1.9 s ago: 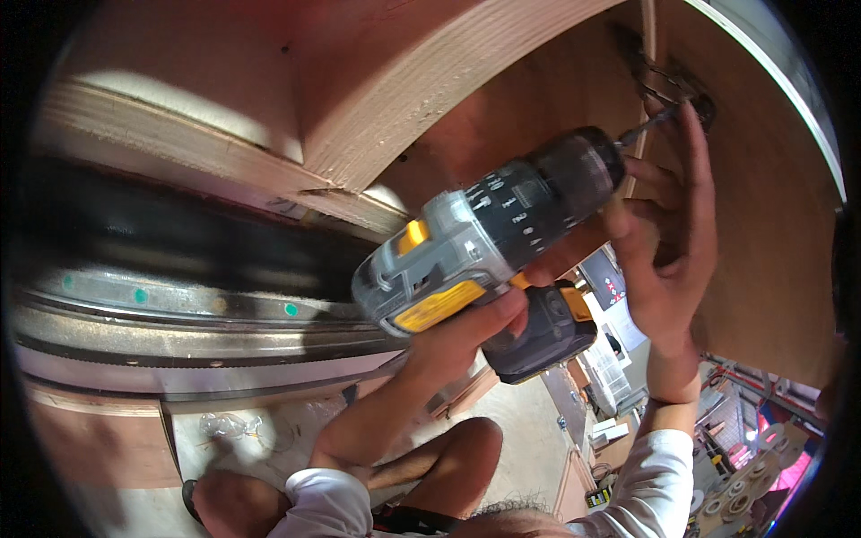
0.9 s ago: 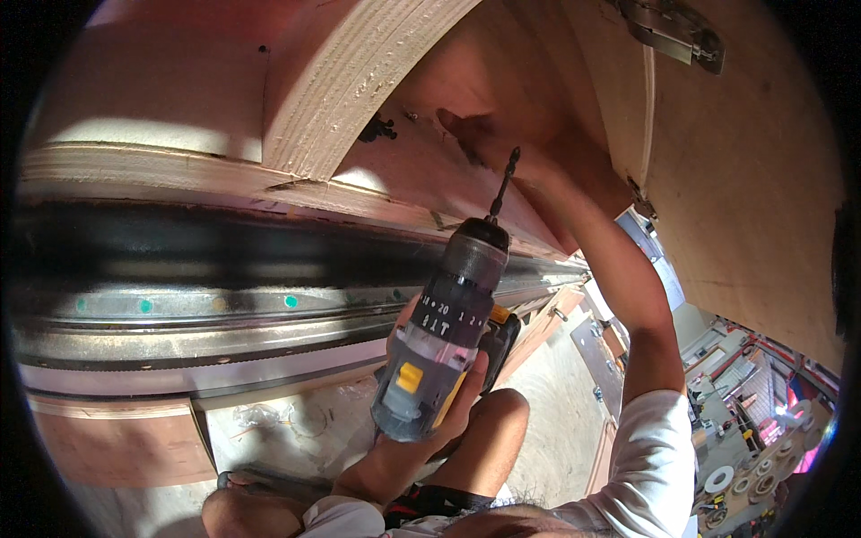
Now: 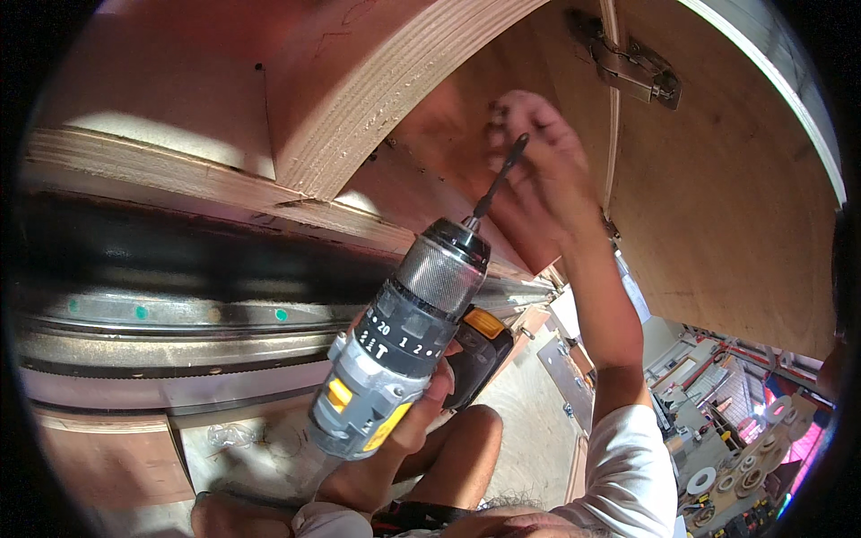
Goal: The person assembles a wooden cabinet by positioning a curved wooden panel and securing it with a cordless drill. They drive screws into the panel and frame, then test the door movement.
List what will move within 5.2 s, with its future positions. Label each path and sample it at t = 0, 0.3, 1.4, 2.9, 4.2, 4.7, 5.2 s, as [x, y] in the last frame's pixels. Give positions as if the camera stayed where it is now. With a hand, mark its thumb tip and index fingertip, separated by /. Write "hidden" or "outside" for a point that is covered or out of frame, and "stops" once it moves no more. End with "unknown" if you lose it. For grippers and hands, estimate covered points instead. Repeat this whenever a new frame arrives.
grey and yellow cordless drill: [393, 356] [398, 317] [442, 248] [452, 230] [455, 229] [459, 223] [462, 222]
small black screw: hidden [620, 107] [629, 73] [644, 68] [646, 69] [652, 70] hidden
left hand: [441, 381]/[431, 336] [435, 364]/[453, 318] [479, 289]/[496, 256] [488, 271]/[504, 228] [495, 269]/[509, 242] [505, 266]/[515, 249] [501, 263]/[516, 241]
right hand: [515, 122]/[500, 105] [626, 127]/[599, 105] [654, 139]/[624, 77] [606, 173]/[635, 89] [607, 169]/[636, 89] [615, 167]/[650, 91] [617, 176]/[655, 94]

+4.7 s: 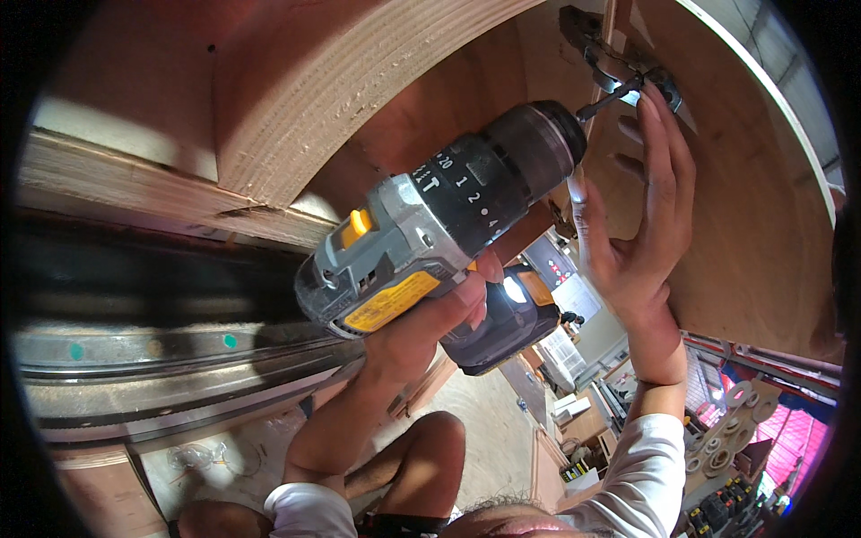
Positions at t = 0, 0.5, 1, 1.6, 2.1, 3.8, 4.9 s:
grey and yellow cordless drill: [422, 235] [426, 234] [415, 231] [420, 224] [416, 221] [424, 228] [326, 440]
plywood cabinet door: [743, 215] [743, 215] [706, 206] [704, 214] [706, 220] [687, 223] [703, 222]
left hand: [475, 283]/[484, 264] [470, 279]/[484, 254] [458, 273]/[470, 241] [446, 266]/[467, 214] [445, 258]/[468, 213] [478, 280]/[487, 245] [412, 422]/[399, 382]
right hand: [592, 176]/[641, 102] [594, 186]/[646, 107] [733, 324]/[764, 305] [706, 297]/[721, 279] [707, 299]/[722, 276] [721, 295]/[750, 283] [330, 153]/[330, 146]

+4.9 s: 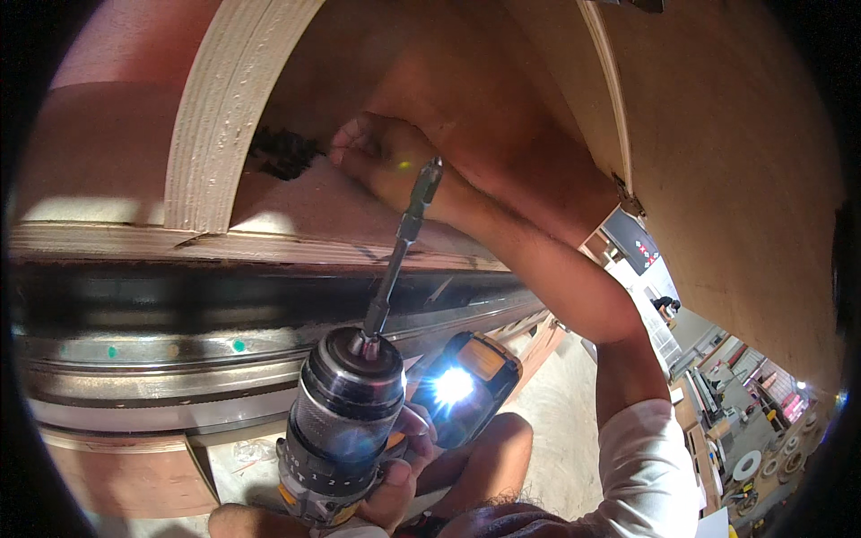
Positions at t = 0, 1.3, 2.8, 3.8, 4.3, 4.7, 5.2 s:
grey and yellow cordless drill: [339, 444] [444, 358] [440, 370] [400, 295] [381, 247] [386, 246] [394, 263]
plywood cabinet door: [740, 188] [740, 188] [740, 188] [756, 166] [761, 166] [744, 159] [744, 159]
small black screw: hidden [628, 136] [652, 103] hidden hidden hidden outside
left hand: [431, 434]/[426, 390] [478, 390]/[464, 326] [466, 413]/[449, 325] [454, 348]/[462, 273] [400, 295]/[424, 234] [415, 290]/[442, 231] [432, 302]/[462, 251]
right hand: [339, 160]/[342, 152] [640, 167]/[613, 142] [778, 393]/[817, 398] [796, 274]/[824, 273] unknown

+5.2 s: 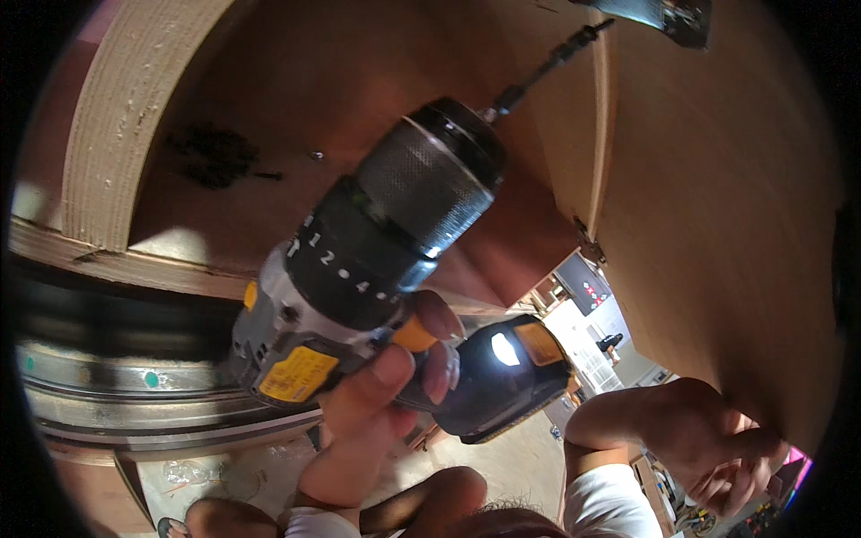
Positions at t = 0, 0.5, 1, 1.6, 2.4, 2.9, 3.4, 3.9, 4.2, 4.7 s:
grey and yellow cordless drill: [332, 307] [354, 313] [365, 325] [333, 296] [332, 296] [338, 286] [346, 287] [342, 289] [342, 286] [329, 286]
small black screw: [605, 24] [617, 80] [609, 94] [579, 37] hidden hidden hidden hidden hidden hidden
left hand: [374, 358]/[413, 299] [401, 372]/[432, 303] [402, 375]/[438, 327] [364, 355]/[408, 304] [359, 346]/[397, 295] [368, 332]/[408, 266] [369, 335]/[414, 278] [374, 346]/[408, 285] [376, 339]/[410, 281] [358, 335]/[398, 286]
right hand: [756, 459]/[750, 469] [660, 248]/[648, 176] [680, 94]/[558, 62] [621, 33]/[515, 27] [583, 18]/[496, 22] [592, 7]/[507, 7] [615, 10]/[514, 13] [633, 25]/[525, 14] [633, 17]/[532, 15] [579, 38]/[473, 58]

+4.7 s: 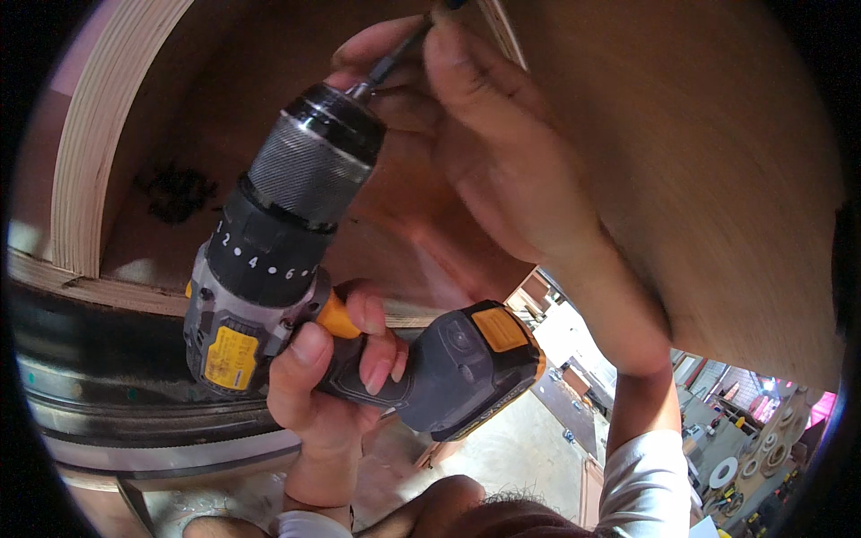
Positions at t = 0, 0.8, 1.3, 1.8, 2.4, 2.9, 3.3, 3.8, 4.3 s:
grey and yellow cordless drill: [261, 299] [255, 296] [260, 273] [264, 265] [269, 244] [274, 249] [288, 316] [294, 273] [285, 272]
left hand: [287, 342]/[328, 295] [279, 326]/[338, 269] [285, 313]/[357, 287] [299, 307]/[347, 254] [301, 294]/[358, 240] [312, 288]/[364, 234] [330, 356]/[371, 293] [319, 308]/[381, 254] [316, 309]/[374, 253]
right hand: [440, 20]/[348, 70] [278, 279]/[284, 165] [266, 300]/[291, 174] [265, 270]/[298, 178] [282, 247]/[311, 159] [284, 245]/[305, 175] [332, 189]/[320, 95] [354, 139]/[346, 59] [352, 133]/[338, 61]

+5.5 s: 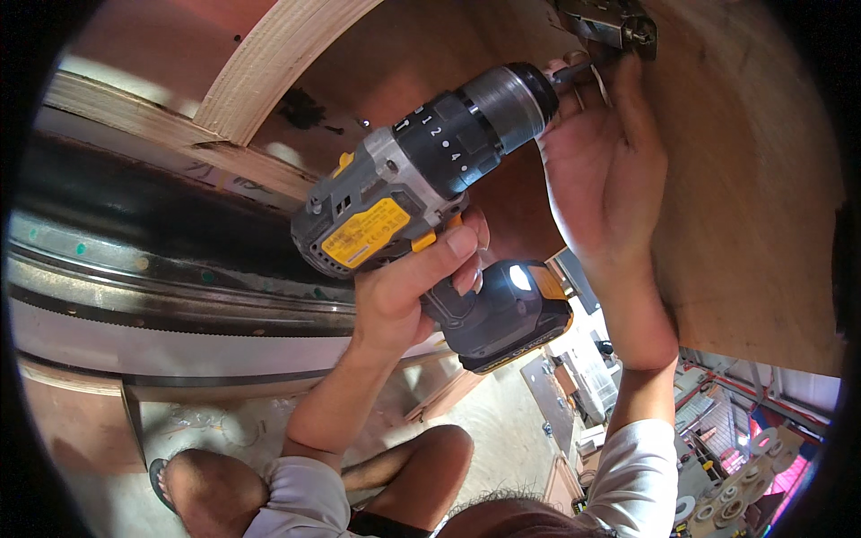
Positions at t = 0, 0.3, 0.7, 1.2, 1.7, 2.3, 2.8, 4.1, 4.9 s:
grey and yellow cordless drill: [410, 182] [406, 191] [408, 192] [409, 201] [350, 225] [367, 143] [380, 138] [392, 148] [379, 164]
left hand: [458, 239]/[457, 190] [457, 245]/[455, 194] [462, 248]/[460, 196] [461, 253]/[458, 205] [403, 267]/[400, 220] [419, 204]/[434, 159] [439, 190]/[442, 159] [441, 199]/[453, 165] [438, 218]/[450, 179]
right hand: [645, 75]/[597, 41] [636, 76]/[608, 42] [628, 70]/[615, 53] [631, 71]/[617, 59] [452, 135]/[440, 128] [596, 41]/[527, 4] [567, 27]/outside [585, 23]/outside [585, 28]/outside

